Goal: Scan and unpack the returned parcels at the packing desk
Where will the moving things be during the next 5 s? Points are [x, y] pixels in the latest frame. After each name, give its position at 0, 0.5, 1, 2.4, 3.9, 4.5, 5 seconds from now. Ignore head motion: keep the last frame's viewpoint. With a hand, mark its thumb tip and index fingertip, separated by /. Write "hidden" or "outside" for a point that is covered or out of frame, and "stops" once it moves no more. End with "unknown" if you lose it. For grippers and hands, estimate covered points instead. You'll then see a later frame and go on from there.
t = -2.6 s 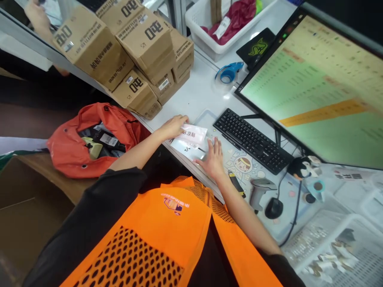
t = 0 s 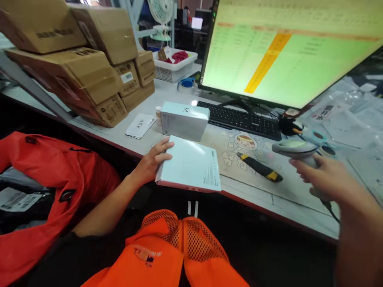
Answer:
light blue and pink product box: [189, 165] [200, 175] [227, 220] hidden hidden hidden hidden
light blue and pale lilac product box: [184, 121] [184, 121] [184, 121] hidden [215, 138] [218, 139] [227, 120]
grey barcode scanner: [297, 151] [286, 147] [286, 162] [286, 162] [286, 162] [281, 155] [281, 154]
left hand: [168, 163]/[171, 155] [177, 168]/[180, 160] [202, 194]/[211, 191] unknown
right hand: [291, 162]/[302, 171] [279, 157]/[286, 160] [269, 210]/[241, 185] unknown

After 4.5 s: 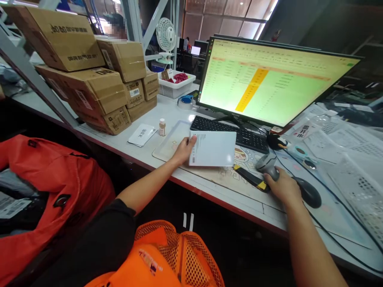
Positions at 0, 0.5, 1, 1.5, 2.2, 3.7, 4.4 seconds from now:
light blue and pale lilac product box: [212, 149] [221, 133] [217, 142] [221, 154] [215, 152] [220, 153] [221, 152]
grey barcode scanner: [269, 167] [269, 166] [279, 176] stops
left hand: [197, 136]/[195, 142] [205, 149]/[201, 142] [201, 155]/[198, 139] [201, 162]/[201, 145] [198, 161]/[197, 148] [200, 163]/[200, 149] [200, 163]/[200, 148]
right hand: [265, 173]/[276, 168] [265, 172]/[276, 168] [302, 175]/[307, 170] [302, 184]/[304, 178] [303, 185]/[300, 180] [311, 183]/[317, 180] [299, 188]/[300, 180]

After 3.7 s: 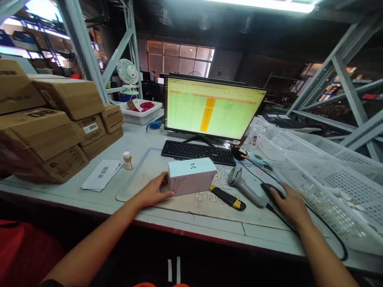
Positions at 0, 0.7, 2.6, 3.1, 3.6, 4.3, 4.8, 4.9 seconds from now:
light blue and pale lilac product box: [191, 177] [192, 176] [200, 184] [154, 224] hidden hidden hidden hidden
black computer mouse: [273, 192] [269, 194] [275, 202] [275, 202] [275, 202] [275, 202] [275, 202] [273, 197]
left hand: [173, 193]/[172, 176] [174, 193]/[172, 176] [179, 200]/[177, 175] outside/[137, 248] unknown
right hand: [271, 186]/[274, 181] [265, 193]/[264, 184] [213, 197]/[225, 169] unknown

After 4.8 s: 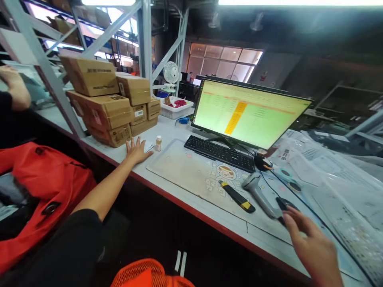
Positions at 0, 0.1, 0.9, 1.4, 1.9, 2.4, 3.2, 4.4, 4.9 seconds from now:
small bottle with white cap: [159, 143] [159, 143] [182, 153] [194, 169] [195, 168] stops
bunch of flat white sachets: [145, 147] [145, 147] [145, 147] [145, 147] [145, 147] [142, 146] [177, 176] [169, 176] [169, 172]
grey barcode scanner: [260, 195] [260, 195] [257, 181] [236, 195] [220, 190] [236, 196] [238, 196] [202, 182] [259, 191]
left hand: [153, 151]/[146, 141] [158, 147]/[152, 134] [180, 143]/[180, 142] [199, 157]/[196, 158] [200, 159]/[199, 159] [156, 152]/[150, 145] [175, 184]/[174, 180] [180, 198]/[182, 183] [182, 183]/[182, 176]
right hand: [278, 215]/[279, 208] [274, 205]/[279, 201] [252, 189]/[256, 192] [237, 206]/[239, 205] [224, 202]/[228, 201] [235, 206]/[242, 208] [235, 208]/[240, 206] [202, 191]/[208, 193] [258, 197]/[265, 187]

